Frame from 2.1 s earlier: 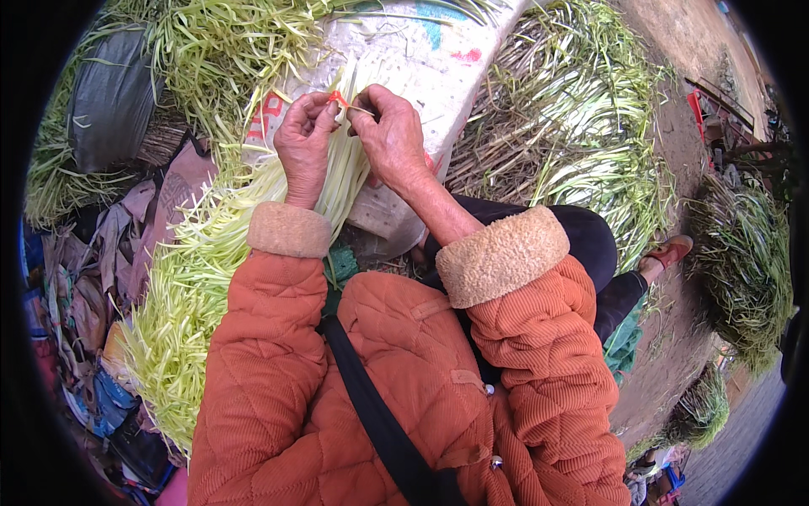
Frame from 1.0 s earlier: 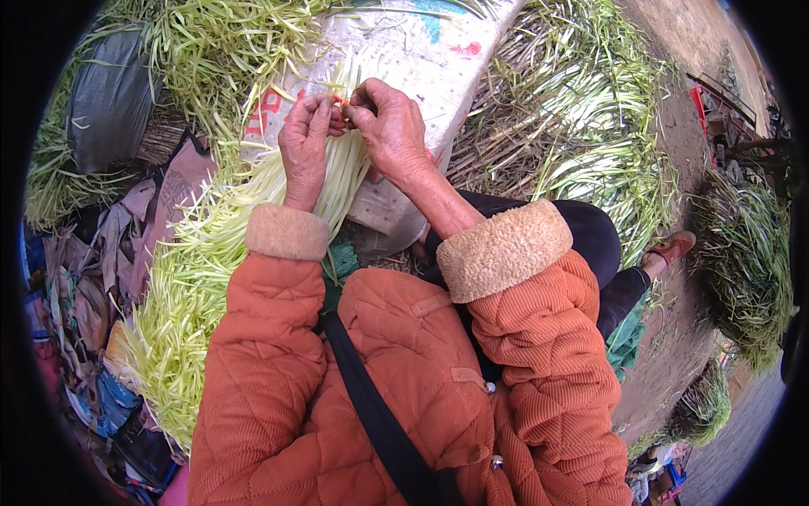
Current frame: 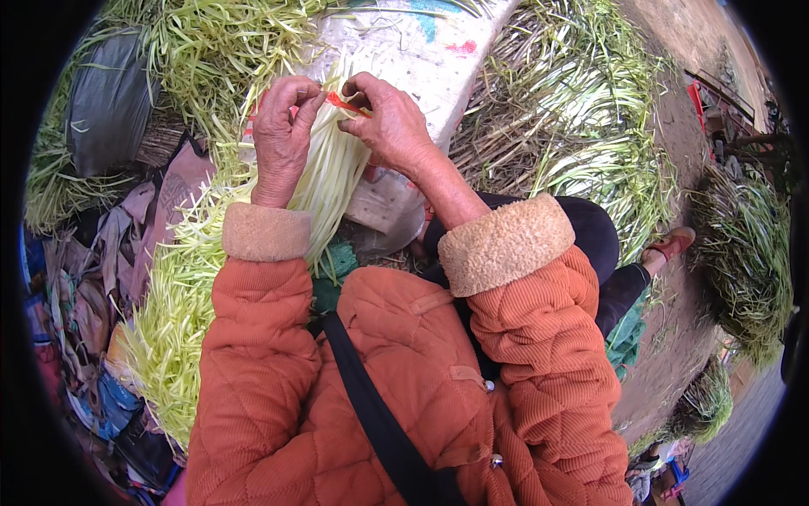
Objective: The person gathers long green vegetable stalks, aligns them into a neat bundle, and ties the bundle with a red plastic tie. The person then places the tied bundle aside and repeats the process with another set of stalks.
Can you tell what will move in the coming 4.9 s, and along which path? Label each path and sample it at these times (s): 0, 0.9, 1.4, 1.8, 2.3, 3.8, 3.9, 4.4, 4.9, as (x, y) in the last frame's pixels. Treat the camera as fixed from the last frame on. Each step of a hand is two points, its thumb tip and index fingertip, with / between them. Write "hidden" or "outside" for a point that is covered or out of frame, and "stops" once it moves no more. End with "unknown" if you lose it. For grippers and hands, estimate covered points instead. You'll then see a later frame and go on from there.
bundle of pale yellow-green stalks: (329, 171) (293, 173) (346, 164) (320, 174) (283, 191) (587, 368) (574, 346) (560, 336) (557, 336)
red plastic tie: (338, 101) (386, 119) (382, 121) (382, 119) (387, 132) (633, 307) (624, 315) (603, 295) (605, 296)
left hand: (322, 97)/(315, 95) (380, 127)/(380, 114) (331, 100)/(340, 80) (238, 90)/(196, 81) (381, 130)/(379, 120) (602, 353)/(625, 310) (595, 361)/(626, 305) (570, 333)/(610, 279) (572, 332)/(612, 279)
right hand: (344, 123)/(351, 100) (415, 95)/(404, 106) (428, 98)/(416, 103) (433, 92)/(416, 95) (428, 101)/(417, 108) (628, 386)/(633, 363) (630, 353)/(630, 326) (630, 353)/(634, 349) (630, 387)/(628, 380)

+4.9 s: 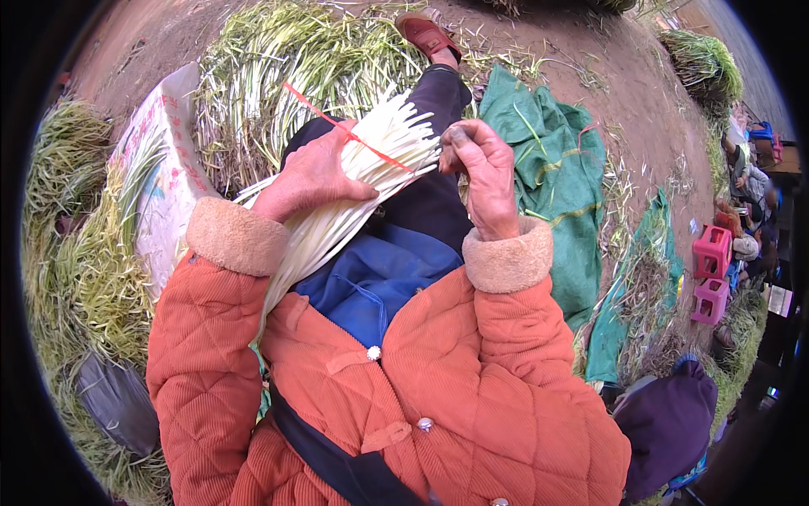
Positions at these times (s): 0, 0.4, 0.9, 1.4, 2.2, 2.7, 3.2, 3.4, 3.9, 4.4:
bundle of pale yellow-green stalks: (329, 218) (332, 224) (329, 233) (333, 229) (295, 219) (314, 167) (318, 171) (294, 174) (322, 159) (330, 170)
red plastic tie: (356, 139) (365, 141) (350, 153) (396, 168) (435, 146) (389, 193) (387, 182) (394, 176) (371, 169) (366, 164)
left hand: (370, 192)/(356, 123) (374, 192)/(361, 130) (377, 191)/(361, 143) (387, 176)/(386, 161) (402, 205)/(383, 135) (368, 172)/(360, 130) (359, 207)/(353, 111) (380, 187)/(363, 111) (364, 164)/(365, 123) (370, 178)/(375, 128)
right hand: (461, 135)/(450, 137) (430, 123)/(432, 94) (334, 129)/(329, 132) (440, 153)/(427, 147) (451, 186)/(436, 172) (406, 284)/(401, 277) (413, 269)/(411, 265) (429, 220)/(431, 209) (402, 221)/(406, 222) (425, 219)/(429, 190)

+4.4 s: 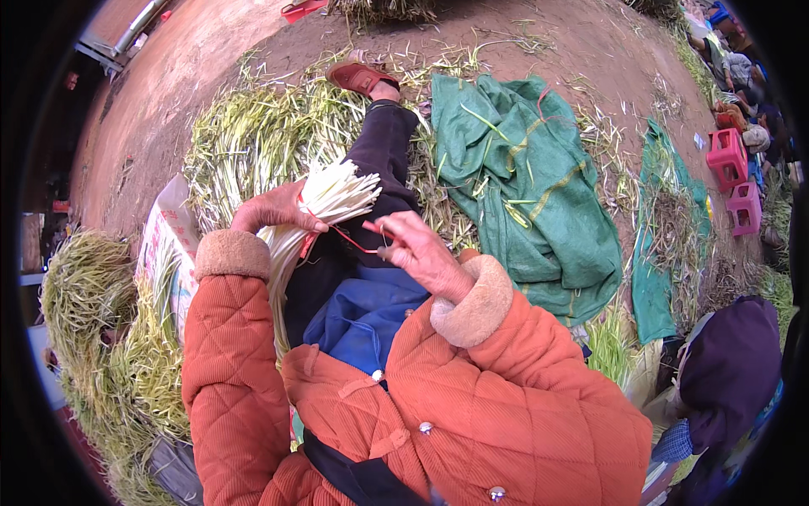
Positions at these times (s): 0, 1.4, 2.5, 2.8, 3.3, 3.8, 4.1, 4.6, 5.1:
bundle of pale yellow-green stalks: (288, 240) (105, 310) (147, 349) (120, 347) (152, 331) (153, 346) (186, 360) (197, 389) (218, 386)
red plastic tie: (322, 223) hidden (89, 393) (87, 359) (90, 364) (116, 400) (138, 460) (160, 505) outside
right hand: (386, 252)/(381, 225) (457, 167)/(453, 163) (298, 203)/(280, 196) (124, 316)/(107, 320) (336, 209)/(334, 206) (226, 256)/(223, 252) (347, 167)/(331, 156) (302, 281)/(272, 267) (229, 194)/(216, 189)

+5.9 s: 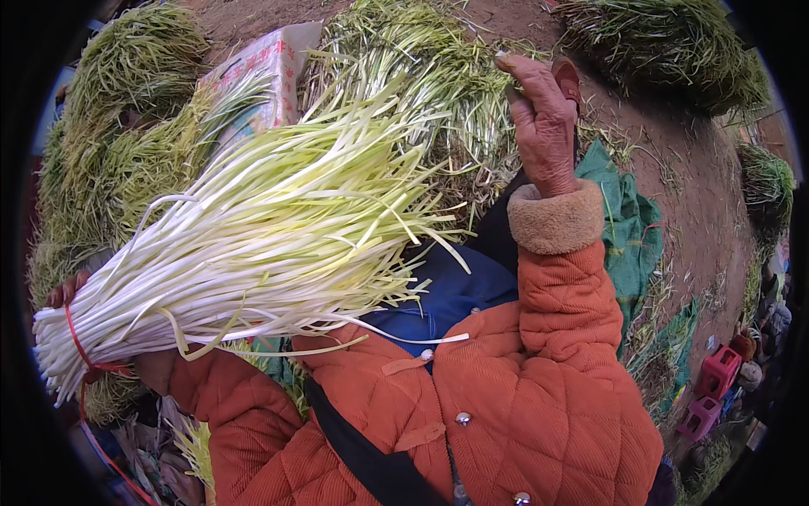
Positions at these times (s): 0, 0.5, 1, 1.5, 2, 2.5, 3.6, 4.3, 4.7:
bundle of pale yellow-green stalks: (253, 247) (253, 244) (266, 231) (254, 213) (264, 209) (257, 213) (206, 232) (153, 226) (209, 455)
red plastic tie: (90, 363) (91, 351) (85, 298) (85, 273) (88, 266) (90, 268) (75, 260) (74, 323) hidden
left hand: (61, 312)/(61, 298) (63, 304)/(67, 276) (76, 313)/(79, 269) (80, 273)/(90, 239) (85, 267)/(98, 237) (84, 270)/(95, 241) (65, 282)/(69, 223) (166, 310)/(159, 260) outside
right hand: (501, 89)/(487, 61) (409, 128)/(392, 119) (468, 144)/(467, 137) (412, 247)/(408, 237) (492, 188)/(492, 160) (475, 134)/(469, 135) (212, 116)/(206, 76) (148, 251)/(156, 214) (365, 76)/(354, 76)

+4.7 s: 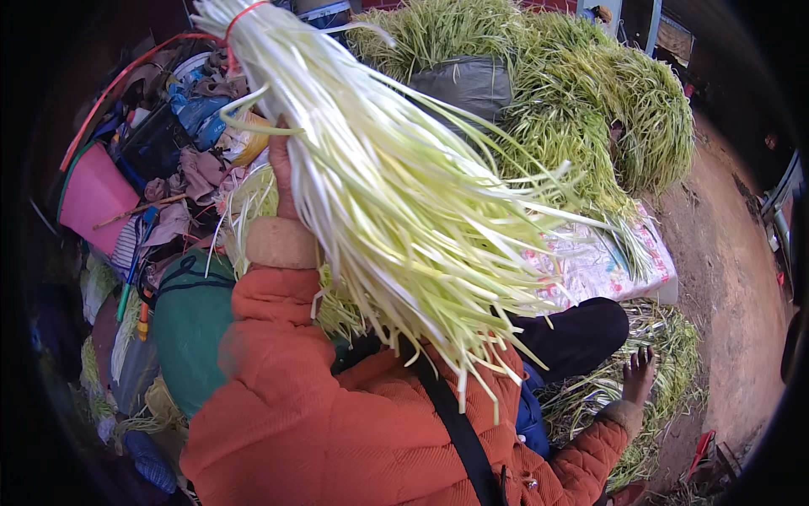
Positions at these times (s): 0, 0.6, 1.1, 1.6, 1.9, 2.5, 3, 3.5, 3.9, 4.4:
bundle of pale yellow-green stalks: (386, 183) (283, 236) (356, 193) stops
red plastic tie: hidden hidden hidden hidden hidden (445, 254) (461, 248) (476, 216) (595, 281) (609, 370)
left hand: (282, 128)/(327, 103) (227, 252)/(230, 254) (438, 261)/(455, 251) (446, 256)/(454, 258) (447, 260)/(452, 260) (448, 252)/(450, 245) (479, 234)/(478, 233) (503, 181)/(507, 183) (597, 268)/(602, 278) (619, 364)/(622, 365)
right hand: (648, 358)/(647, 348) (597, 397)/(594, 398) (585, 409)/(582, 409) (559, 449)/(563, 437) (547, 449)/(550, 442) (542, 456)/(542, 446) (538, 452)/(540, 443) (543, 448)/(545, 441) (618, 374)/(635, 356) (599, 377)/(612, 371)

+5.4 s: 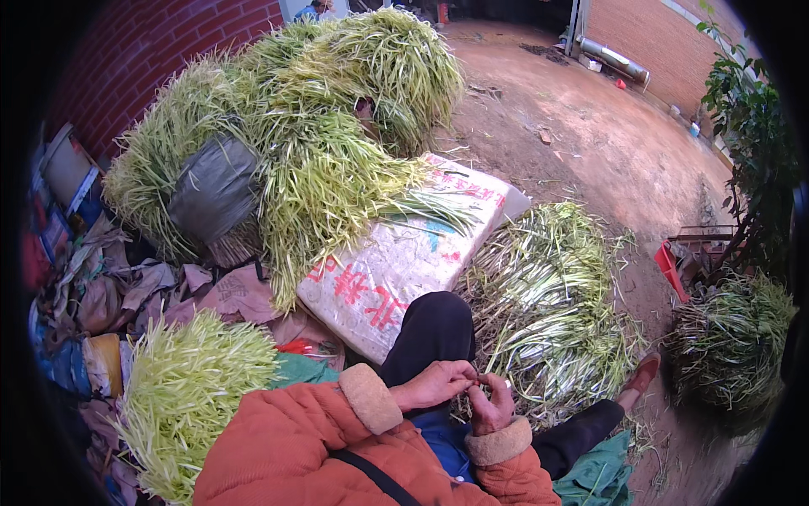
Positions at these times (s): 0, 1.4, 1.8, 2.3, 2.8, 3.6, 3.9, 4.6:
red plastic tie: (475, 383) (467, 367) (468, 364) (462, 374) (466, 369) (489, 380) (474, 358) (469, 377)
left hand: (472, 384)/(481, 381) (471, 368)/(469, 366) (465, 366)/(460, 365) (465, 375)/(464, 374) (466, 367)/(466, 366) (472, 380)/(477, 389) (469, 366)/(478, 358) (473, 371)/(473, 367)
right hand: (469, 396)/(469, 387) (471, 378)/(469, 374) (469, 384)/(471, 377) (470, 383)/(469, 377) (474, 382)/(477, 374) (513, 368)/(513, 366) (471, 386)/(472, 381) (474, 374)/(473, 375)

